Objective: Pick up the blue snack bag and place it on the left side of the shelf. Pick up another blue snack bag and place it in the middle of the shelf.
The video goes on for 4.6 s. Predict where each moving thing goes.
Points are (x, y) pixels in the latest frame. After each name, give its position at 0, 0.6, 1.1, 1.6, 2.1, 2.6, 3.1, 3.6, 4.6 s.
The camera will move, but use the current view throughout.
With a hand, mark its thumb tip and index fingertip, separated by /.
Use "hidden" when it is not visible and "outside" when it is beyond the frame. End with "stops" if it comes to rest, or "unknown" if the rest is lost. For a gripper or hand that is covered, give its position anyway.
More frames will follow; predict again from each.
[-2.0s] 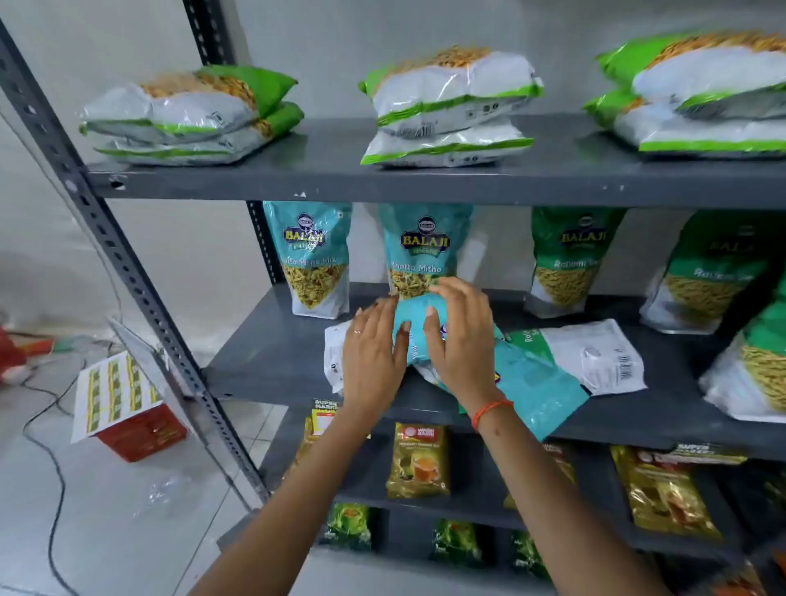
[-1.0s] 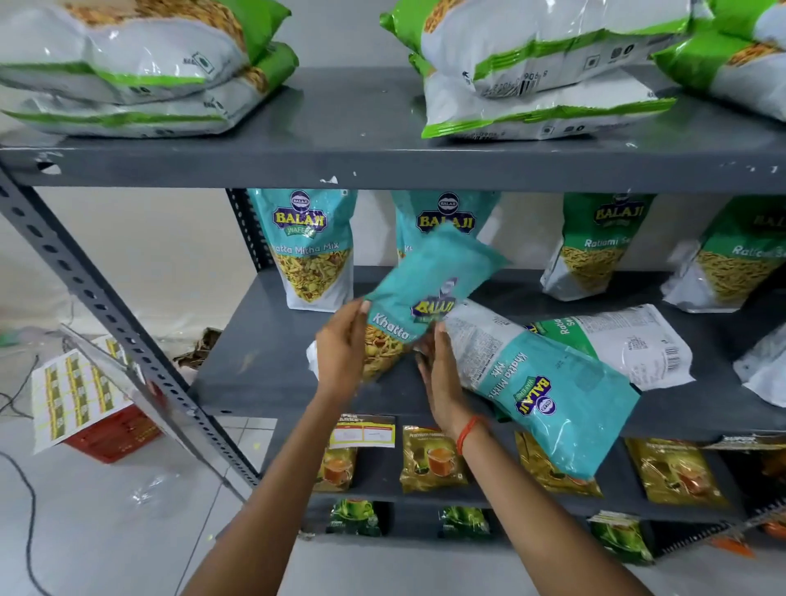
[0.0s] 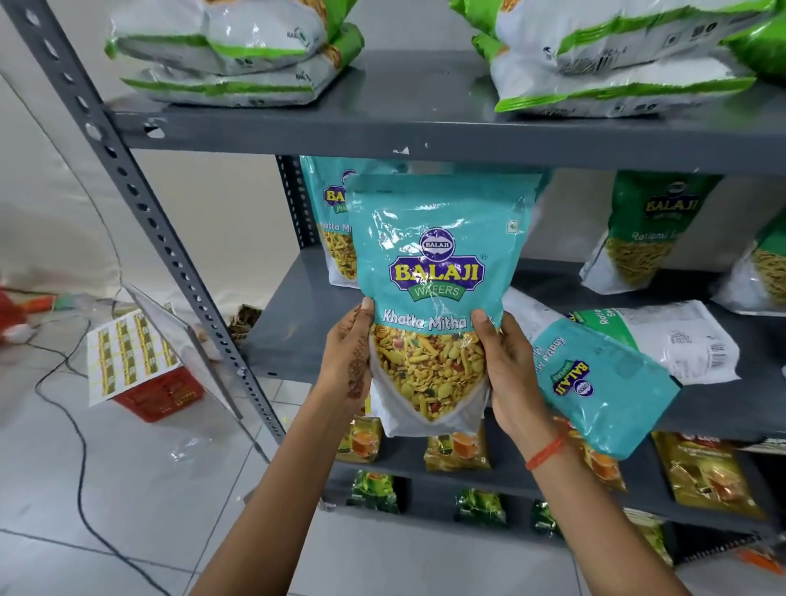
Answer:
blue Balaji Khatta Mitha snack bag: (435, 302) (320, 260) (309, 261) (299, 263) stops
blue Balaji Khatta Mitha snack bag: (577, 366) (577, 366) (577, 366) (577, 366) (551, 365) (544, 359) (501, 279) (486, 301) (435, 279)
left hand: (374, 301)/(396, 305) (273, 268)/(282, 267) (260, 258)/(265, 253) (376, 301)/(339, 268) (546, 394)/(535, 351) (520, 369)/(530, 341) (471, 276)/(486, 289) (440, 288)/(458, 291) (396, 267)/(395, 262)
right hand: (475, 318)/(469, 307) (342, 273)/(347, 261) (324, 269)/(338, 259) (410, 277)/(421, 260) (579, 345)/(602, 341) (587, 315)/(595, 343) (542, 318)/(529, 281) (550, 322)/(526, 312) (472, 300)/(469, 280)

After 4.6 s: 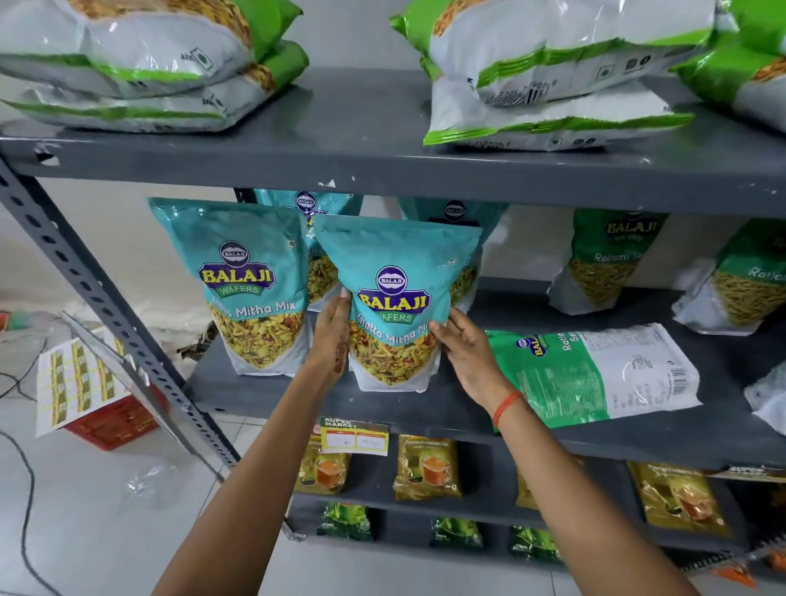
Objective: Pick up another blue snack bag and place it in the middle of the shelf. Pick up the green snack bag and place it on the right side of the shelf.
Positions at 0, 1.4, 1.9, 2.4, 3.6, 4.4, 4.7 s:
green Balaji Ratlami Sev snack bag: (589, 375) (576, 364) (616, 342) (648, 347) (598, 317) (632, 328) (632, 326)
left hand: (350, 294)/(351, 288) (506, 395)/(475, 384) (565, 367)/(561, 355) (637, 376)/(645, 380) (617, 378)/(597, 352) (652, 394)/(630, 364) (664, 394)/(630, 357)
right hand: (430, 328)/(427, 307) (632, 388)/(621, 361) (734, 330)/(709, 314) (772, 367)/(747, 356) (669, 356)/(656, 349) (703, 385)/(700, 366) (718, 377)/(721, 354)

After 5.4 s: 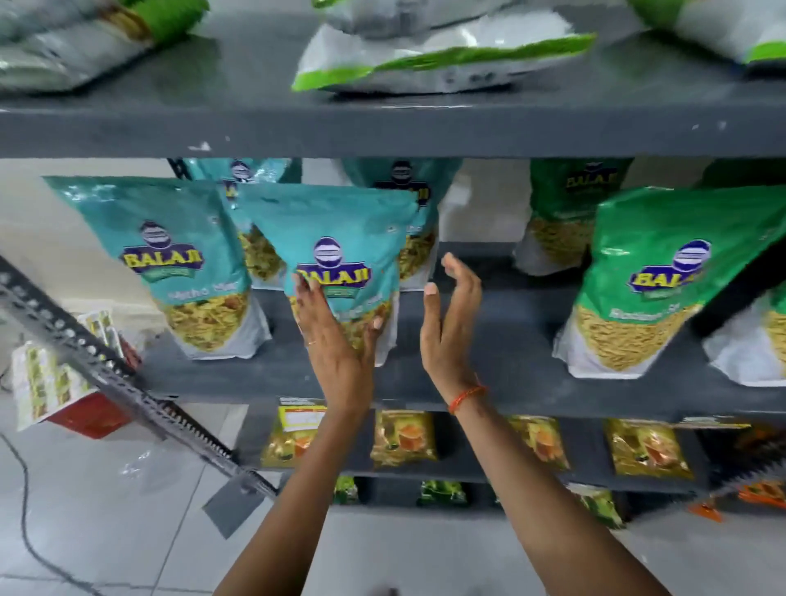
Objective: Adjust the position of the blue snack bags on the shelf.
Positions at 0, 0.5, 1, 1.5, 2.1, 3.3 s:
blue Balaji Khatta Mitha snack bag: (178, 270) (178, 270) (178, 270) (178, 270) (201, 268) (261, 272)
blue Balaji Khatta Mitha snack bag: (336, 278) (363, 277) (404, 282) (397, 282) stops
left hand: (369, 311)/(308, 280) (343, 332)/(339, 320) (379, 333)/(370, 324) (351, 316)/(321, 287) (159, 300)/(117, 274) (201, 321)/(195, 303)
right hand: (433, 285)/(443, 262) (389, 324)/(396, 312) (427, 326)/(432, 314) (438, 307)/(468, 288) (216, 284)/(256, 256) (249, 330)/(275, 311)

